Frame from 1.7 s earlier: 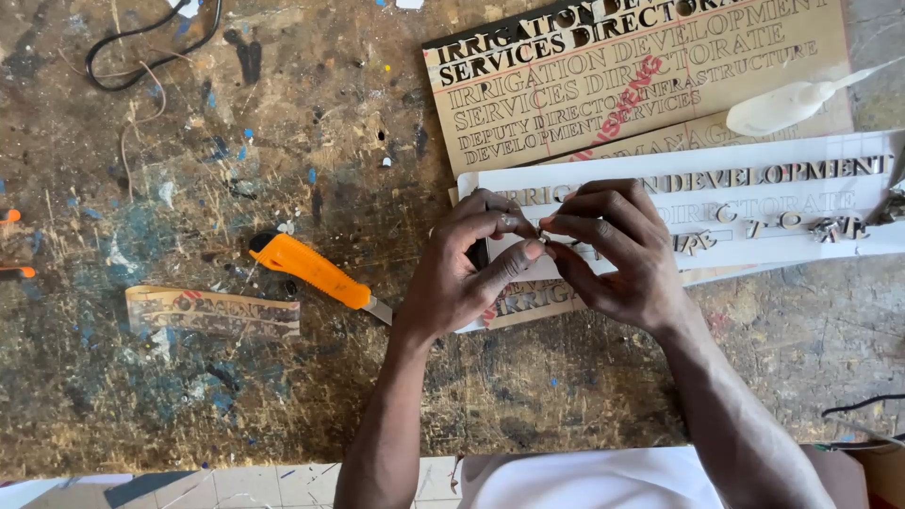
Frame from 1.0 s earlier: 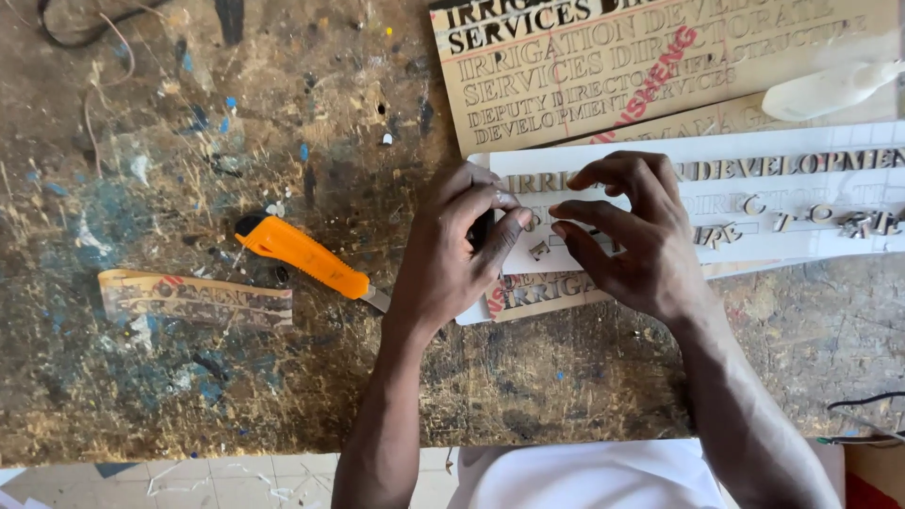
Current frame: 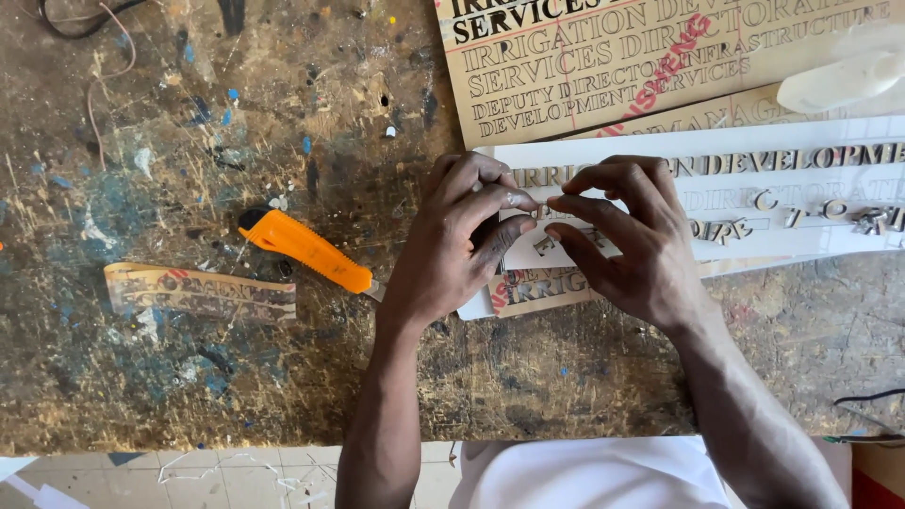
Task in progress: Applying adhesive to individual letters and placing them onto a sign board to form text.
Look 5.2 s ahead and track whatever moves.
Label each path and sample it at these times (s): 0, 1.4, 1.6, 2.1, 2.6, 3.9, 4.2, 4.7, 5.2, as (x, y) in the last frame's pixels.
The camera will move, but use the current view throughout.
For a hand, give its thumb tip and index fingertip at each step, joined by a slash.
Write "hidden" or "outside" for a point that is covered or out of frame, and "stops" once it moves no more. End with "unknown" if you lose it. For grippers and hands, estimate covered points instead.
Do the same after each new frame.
left hand: (535, 227)/(525, 199) (546, 224)/(536, 218) (536, 217)/(527, 209) (531, 220)/(521, 201) (534, 218)/(519, 201) (528, 214)/(523, 196) stops

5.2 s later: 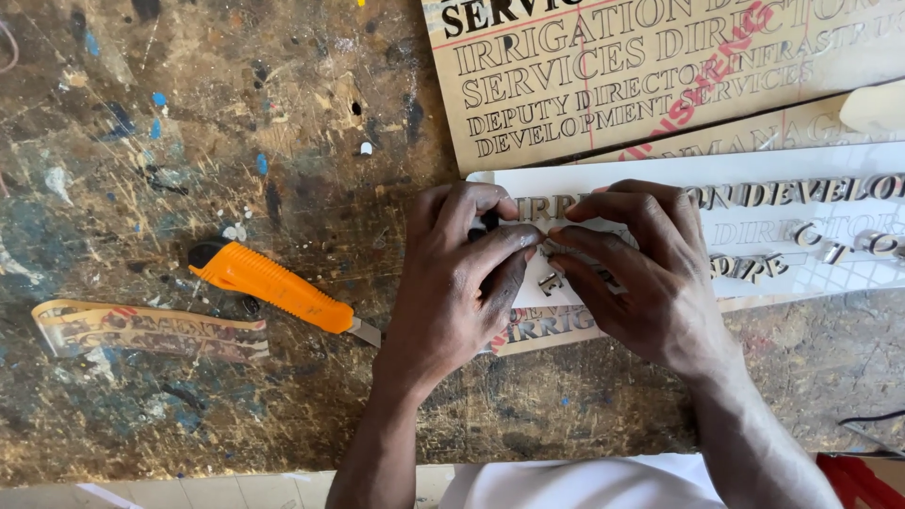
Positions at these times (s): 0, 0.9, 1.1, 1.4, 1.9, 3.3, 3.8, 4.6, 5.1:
small cut-out letter S: (546, 246) (545, 245) (544, 245) (546, 245) (549, 243) (543, 244) (542, 244) (572, 279) (579, 287)
left hand: (537, 250)/(534, 235) (536, 246)/(533, 240) (533, 247)/(530, 235) (535, 238)/(529, 232) (540, 235)/(530, 229) (528, 237)/(527, 226) (529, 242)/(529, 232) (567, 315)/(562, 270) (562, 312)/(562, 277)
right hand: (554, 260)/(559, 230) (556, 259)/(557, 228) (555, 259)/(557, 231) (553, 261)/(557, 234) (554, 261)/(558, 234) (555, 256)/(554, 230) (557, 255)/(555, 230) (575, 282)/(585, 270) (598, 287)/(592, 275)

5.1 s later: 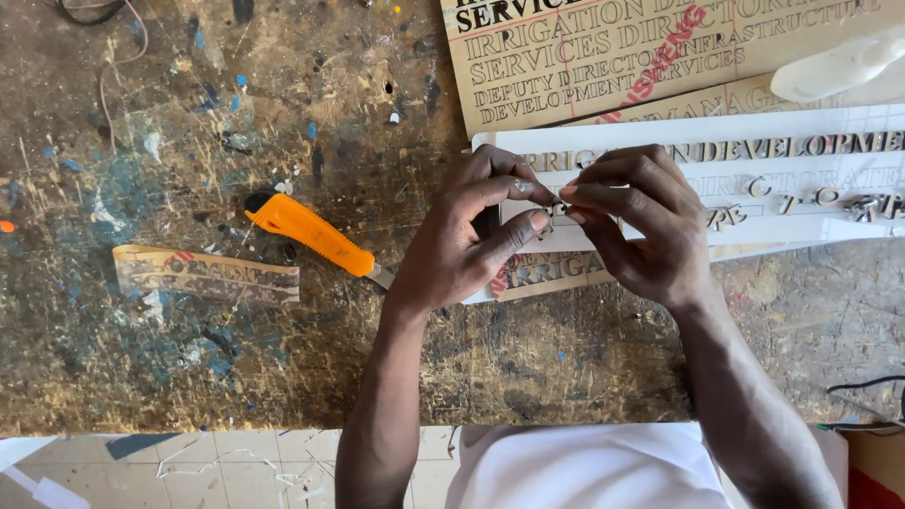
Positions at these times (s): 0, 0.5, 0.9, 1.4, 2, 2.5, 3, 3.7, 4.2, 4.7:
small cut-out letter S: (559, 208) (564, 212) (556, 212) (551, 191) (535, 191) (537, 192) stops
left hand: (544, 224)/(546, 207) (550, 214)/(557, 209) (546, 209)/(549, 208) (525, 190)/(518, 176) (535, 202)/(522, 183) (533, 200)/(517, 185) (532, 198)/(519, 185) (532, 204)/(523, 180) (535, 206)/(525, 180) (536, 210)/(531, 186)
right hand: (574, 208)/(568, 195) (563, 225)/(580, 206) (557, 225)/(562, 204) (552, 200)/(557, 177) (539, 203)/(545, 177) (541, 205)/(543, 180) (542, 203)/(544, 180) (543, 201)/(543, 178) (543, 202)/(543, 179) (605, 195)/(611, 169)

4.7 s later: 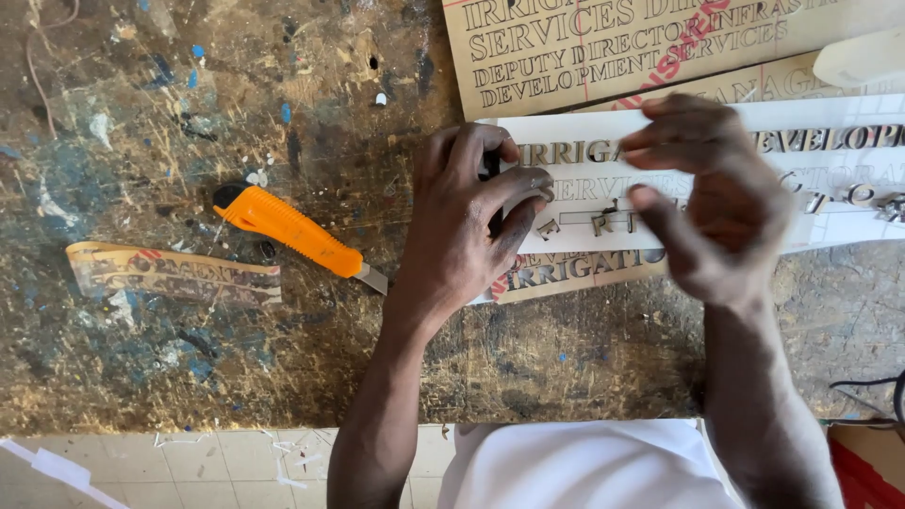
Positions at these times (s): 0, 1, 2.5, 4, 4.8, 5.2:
white glue bottle with long nozzle: (863, 59) outside (688, 169) (687, 167) (702, 163) (700, 163)
right hand: (630, 198)/(637, 167) (876, 86)/outside (680, 191)/(691, 158) (678, 188)/(685, 157) (690, 181)/(701, 152) (689, 184)/(701, 153)

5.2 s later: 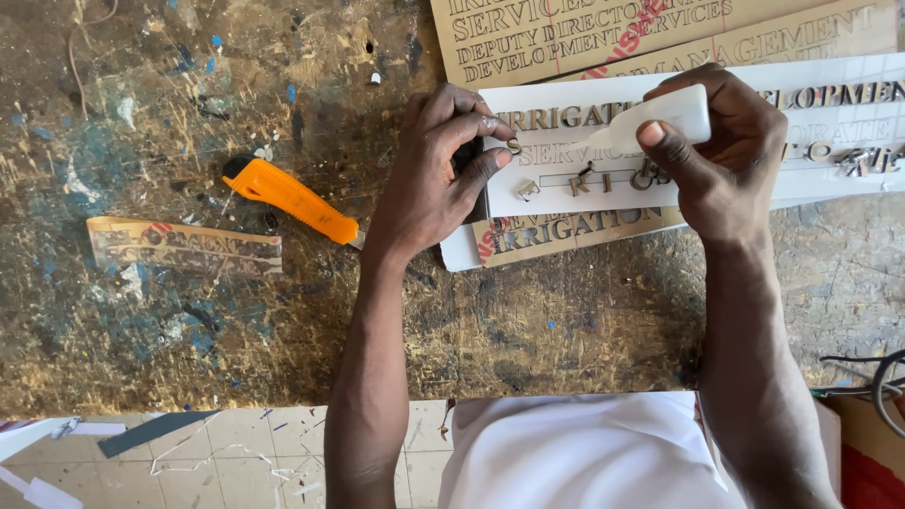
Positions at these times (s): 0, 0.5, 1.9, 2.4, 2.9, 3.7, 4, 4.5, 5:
small cut-out letter S: (515, 146) (514, 146) (513, 146) (516, 147) (516, 148) (514, 149) (514, 151) (516, 152) (541, 150)
white glue bottle with long nozzle: (659, 120) (661, 119) (658, 117) (662, 115) (677, 105) (756, 65) (755, 16) outside outside
left hand: (514, 155)/(510, 139) (513, 156)/(510, 140) (514, 154)/(509, 141) (510, 155)/(510, 145) (507, 153)/(509, 141) (508, 150)/(510, 141) (514, 162)/(512, 138) (517, 158)/(509, 143) (534, 160)/(533, 147)
right hand: (643, 127)/(655, 105) (643, 122)/(655, 103) (646, 126)/(655, 100) (641, 123)/(650, 99) (669, 109)/(673, 84) (718, 91)/(766, 33) (729, 41)/outside (750, 48)/outside (558, 162)/(558, 139)

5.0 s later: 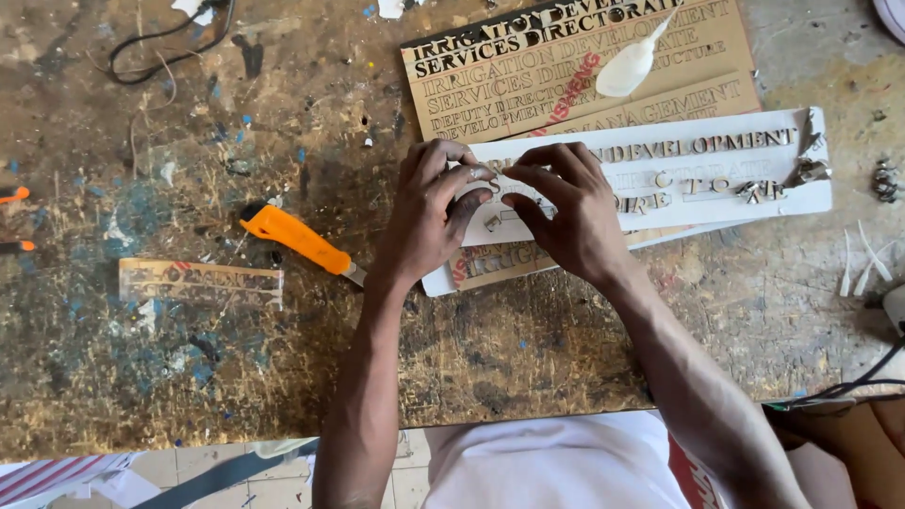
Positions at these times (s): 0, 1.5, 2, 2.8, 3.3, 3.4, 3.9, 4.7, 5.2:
left hand: (491, 191)/(489, 183) (503, 196)/(501, 173) (501, 191)/(501, 172) (472, 189)/(468, 177) (478, 192)/(469, 177) (478, 191)/(469, 176) (479, 191)/(468, 175) (481, 194)/(471, 178) (479, 196)/(473, 185)
right hand: (510, 194)/(508, 176) (512, 206)/(504, 187) (512, 200)/(505, 187) (499, 200)/(489, 188) (491, 195)/(485, 185) stops

